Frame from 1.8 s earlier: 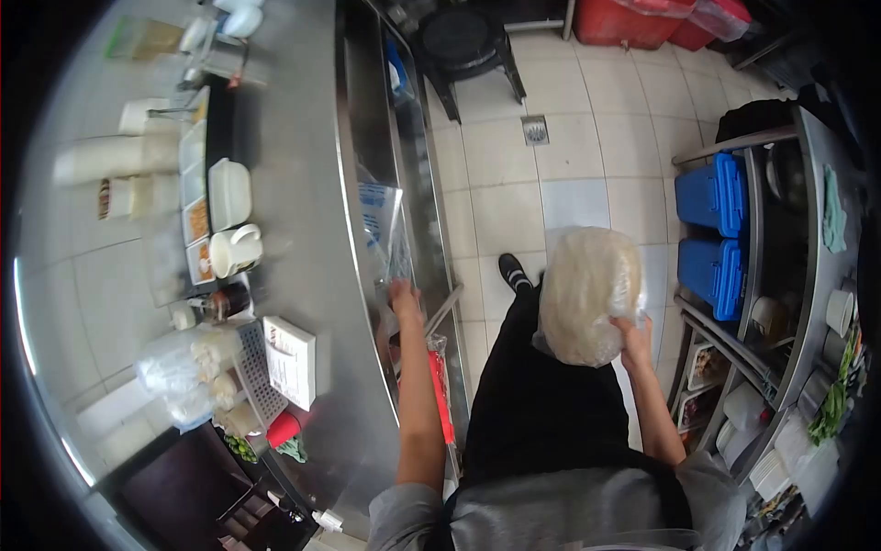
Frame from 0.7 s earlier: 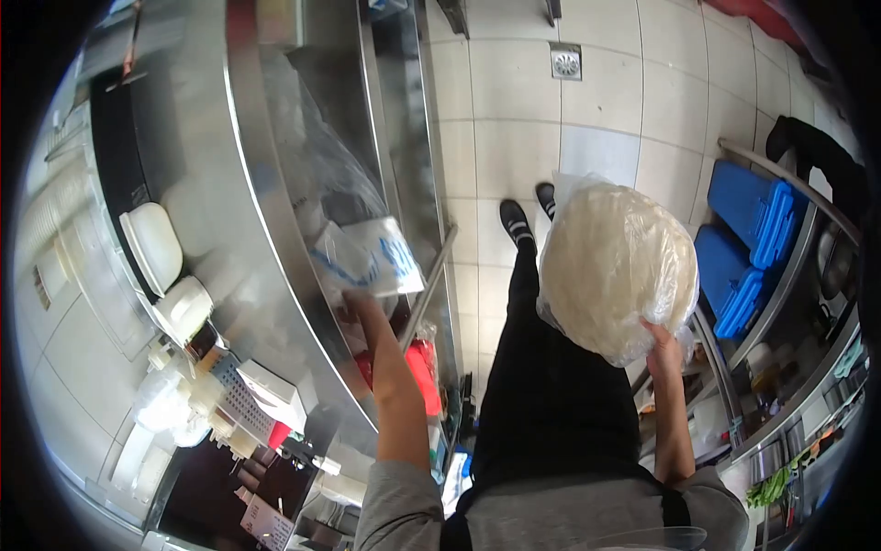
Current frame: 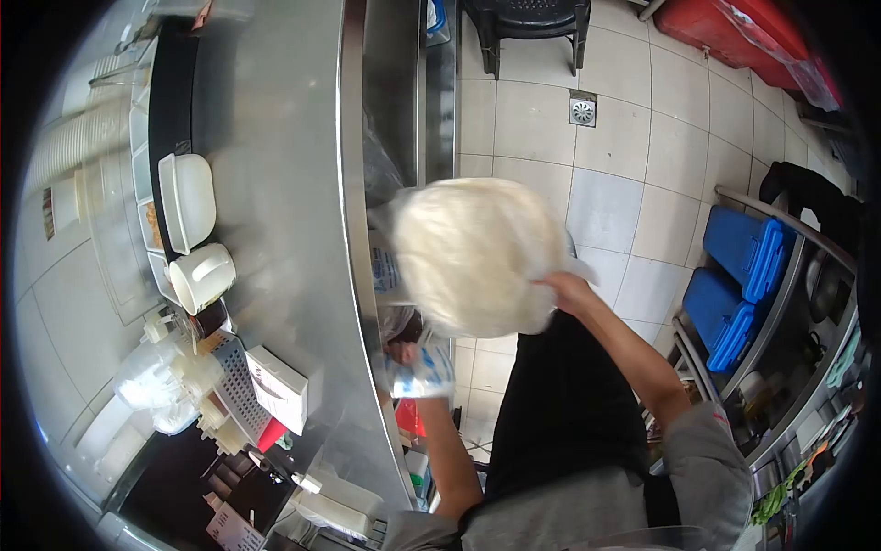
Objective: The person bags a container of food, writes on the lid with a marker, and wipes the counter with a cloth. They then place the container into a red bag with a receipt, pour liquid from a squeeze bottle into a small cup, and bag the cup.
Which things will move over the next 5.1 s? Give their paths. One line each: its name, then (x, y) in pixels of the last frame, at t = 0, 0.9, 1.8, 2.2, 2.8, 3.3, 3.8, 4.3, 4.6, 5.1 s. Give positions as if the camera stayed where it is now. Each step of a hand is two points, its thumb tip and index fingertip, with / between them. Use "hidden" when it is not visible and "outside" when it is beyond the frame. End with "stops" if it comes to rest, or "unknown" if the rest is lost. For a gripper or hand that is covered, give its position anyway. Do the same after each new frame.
bag of round flat wrappers: (478, 256) (421, 252) (374, 197) (388, 202) hidden hidden hidden hidden hidden hidden
clear plastic wrapper: (417, 369) (489, 409) (500, 406) (503, 416) (328, 490) (322, 478) (321, 481) (323, 475) (324, 516) outside
stack of white bags with blue band: (417, 372) (502, 414) (499, 423) (497, 422) (354, 446) (358, 424) (361, 418) (356, 410) (342, 447) (321, 499)
plastic sleeve of small cups: (168, 409) (168, 409) (168, 409) (168, 409) (168, 409) (174, 408) (181, 406) (225, 512) (292, 487) (290, 491)
left hand: (390, 356)/(396, 341) (469, 397)/(485, 394) (488, 387)/(509, 380) (488, 397)/(509, 398) (316, 492)/(315, 490) (320, 481)/(317, 480) (320, 482)/(312, 480) (354, 491)/(345, 491) (332, 521)/(319, 522) outside
right hand: (532, 278)/(523, 276) (405, 262)/(438, 231) (386, 216)/(407, 184) (464, 250)/(472, 230) (383, 483)/(398, 477) (176, 432)/(162, 423) (170, 430)/(157, 428) (226, 550)/(213, 547) (283, 527)/(271, 528) (296, 543)/(268, 543)

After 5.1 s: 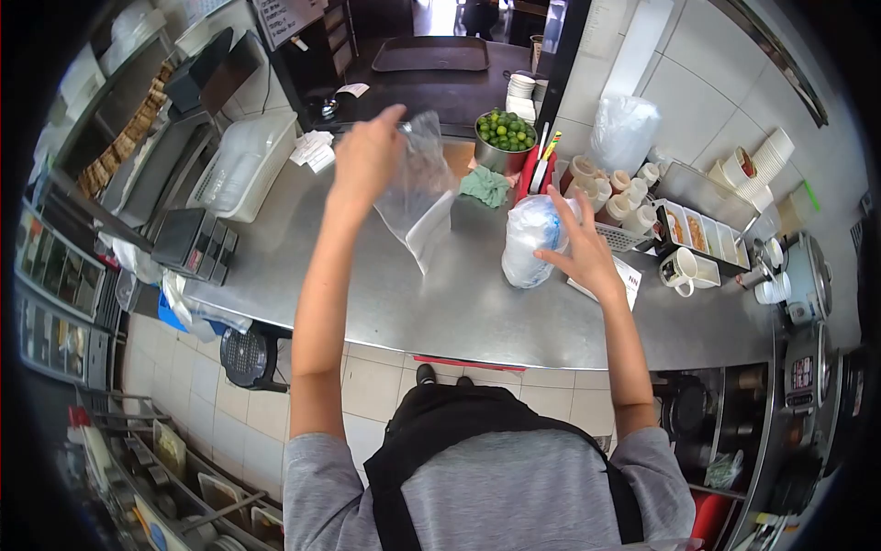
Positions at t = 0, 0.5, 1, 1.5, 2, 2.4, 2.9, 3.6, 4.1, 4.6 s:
clear plastic wrapper: (414, 179) (333, 306) (273, 396) (200, 446) (134, 394) (129, 345) (125, 287) hidden hidden hidden
stack of white bags with blue band: (428, 231) (461, 269) stops
left hand: (397, 137)/(400, 115) (276, 359)/(286, 348) (273, 435)/(270, 427) (209, 447)/(211, 444) (135, 398)/(139, 388) (131, 355)/(130, 353) (123, 292)/(124, 295) (173, 339)/(175, 341) (204, 375)/(205, 375) (255, 421)/(259, 423)
right hand: (545, 249)/(556, 199) (386, 292)/(384, 283) (284, 369)/(285, 361) (195, 452)/(186, 450) (130, 396)/(129, 394) (129, 344)/(125, 336) (135, 325)/(136, 314) (176, 361)/(182, 360) (241, 455)/(248, 455) (278, 491)/(282, 491)

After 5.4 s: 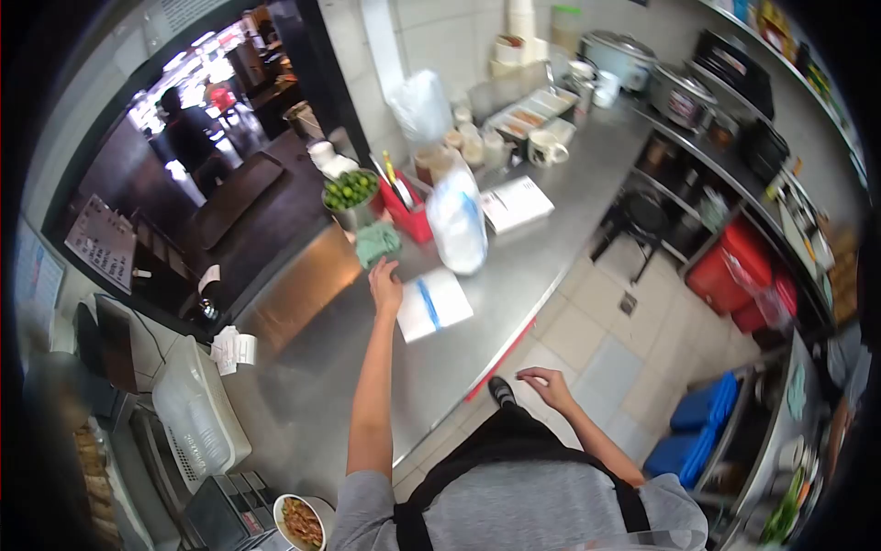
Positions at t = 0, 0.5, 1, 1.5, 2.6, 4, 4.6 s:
stack of white bags with blue band: (431, 304) (421, 300) (442, 320) stops
green cloth: (376, 244) (373, 265) (379, 293) (377, 304) (369, 282) (369, 282) (381, 288)
white paper bowl of food: (303, 523) (303, 523) (303, 523) (282, 429) (329, 397) (328, 386) (328, 386)
squeeze bottle of brown sauce: hidden hidden hidden hidden (466, 95) (350, 315) (459, 117)
left hand: (393, 277)/(395, 265) (381, 293)/(380, 292) (341, 386)/(337, 391) (303, 437)/(309, 446) (306, 426)/(309, 420) (294, 376)/(281, 377) (399, 321)/(391, 309)
right hand: (526, 381)/(521, 379) (446, 310)/(435, 304) (442, 290)/(426, 285) (368, 282)/(367, 284) (465, 97)/(474, 81) (346, 329)/(327, 300) (454, 135)/(463, 106)

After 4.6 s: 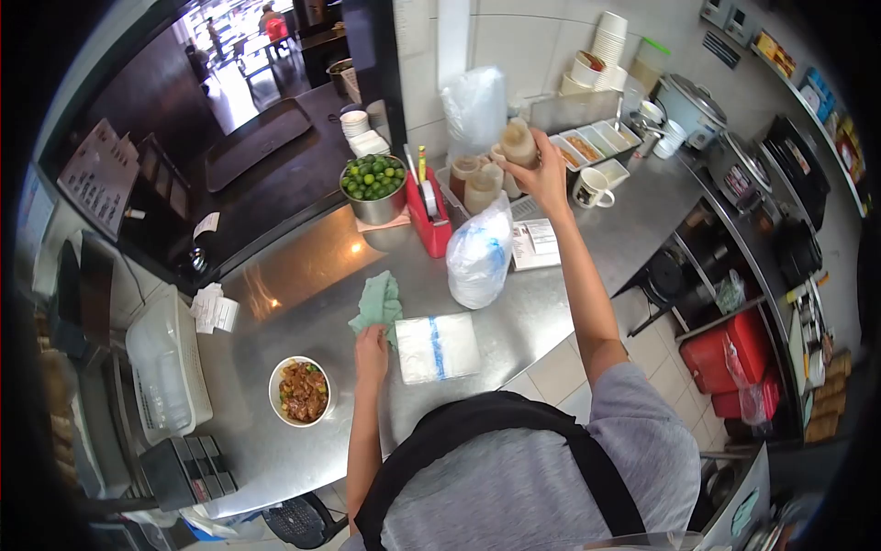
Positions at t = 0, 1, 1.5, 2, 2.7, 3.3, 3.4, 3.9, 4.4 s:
green cloth: (377, 303) (369, 327) (351, 323) (337, 353) (346, 350) (345, 355) (339, 359) (323, 368) (336, 358)
white paper bowl of food: (300, 391) (299, 390) (319, 402) (313, 390) (319, 385) (324, 385) (322, 387) (317, 391) (321, 396)
squeeze bottle of brown sauce: (518, 147) (486, 162) (486, 162) (486, 162) (486, 162) hidden hidden hidden hidden
left hand: (387, 340)/(382, 325) (291, 425)/(287, 423) (282, 397)/(282, 393) (278, 388)/(278, 395) (300, 414)/(305, 419) (297, 410)/(300, 415) (290, 406)/(290, 411) (287, 413)/(287, 417) (285, 413)/(285, 416)
right hand: (504, 165)/(526, 133) (367, 306)/(361, 307) (306, 310)/(309, 303) (287, 375)/(283, 372) (293, 363)/(289, 361) (296, 370)/(289, 367) (291, 376)/(282, 374) (283, 386)/(276, 384) (289, 383)/(283, 383)

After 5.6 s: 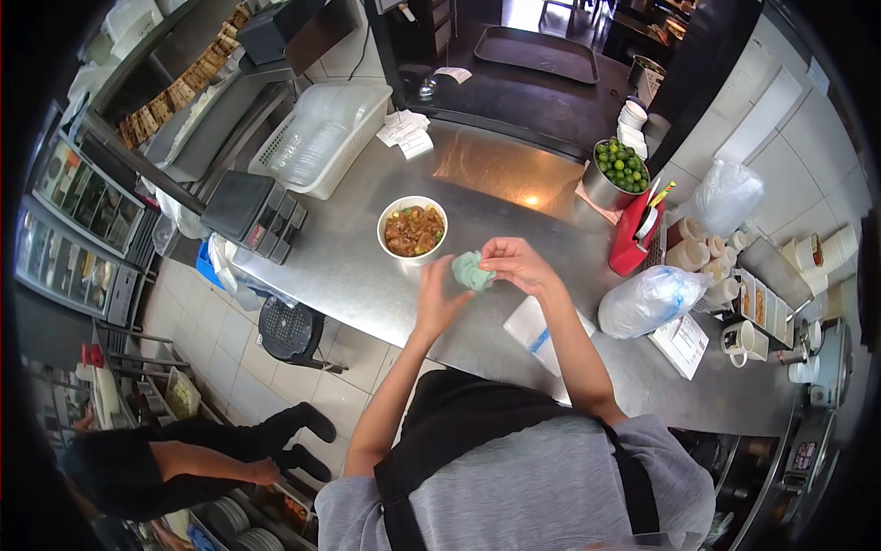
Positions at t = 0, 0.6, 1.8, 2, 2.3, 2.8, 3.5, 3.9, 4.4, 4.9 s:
clear round plastic lid: hidden hidden hidden hidden hidden hidden hidden hidden (379, 79) (415, 229)
left hand: (465, 288)/(451, 263) (423, 203)/(427, 188) (302, 92)/(300, 96) (301, 89)/(300, 89) (303, 88)/(300, 83) (293, 92)/(295, 91) (288, 94)/(292, 85) (295, 84)/(295, 77) (348, 123)/(368, 109) (385, 195)/(392, 193)
right hand: (483, 262)/(483, 258) (478, 258)/(484, 252) (495, 245)/(499, 241) (492, 246)/(496, 243) (491, 247)/(495, 244) (457, 170)/(462, 162) (283, 89)/(286, 74) (290, 83)/(294, 68) (410, 75)/(408, 71) (438, 209)/(436, 199)

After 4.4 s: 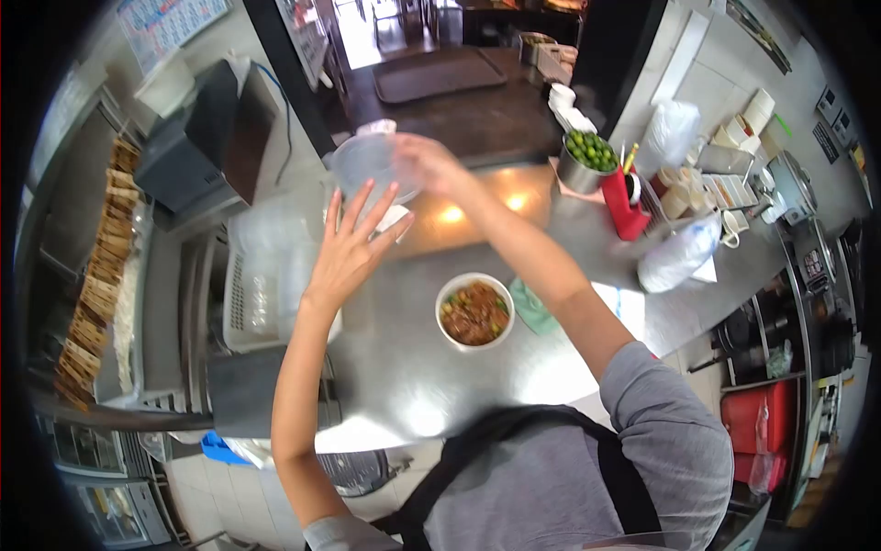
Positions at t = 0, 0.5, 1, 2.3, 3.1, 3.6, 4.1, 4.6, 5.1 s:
clear round plastic lid: (374, 168) (477, 311) (474, 309) (463, 312) stops
left hand: (378, 239)/(400, 213) (432, 297)/(429, 288) (442, 295)/(420, 292) (564, 270)/(548, 241) (633, 238)/(630, 230) (643, 217)/(640, 222) (594, 201)/(584, 190) (427, 302)/(413, 293) (416, 321)/(427, 301)
right hand: (395, 150)/(385, 145) (492, 280)/(481, 271) (489, 275)/(494, 263) (674, 267)/(698, 270) (640, 204)/(638, 209) (672, 318)/(671, 318) (636, 324)/(629, 330) (503, 319)/(501, 325) (508, 300)/(487, 296)

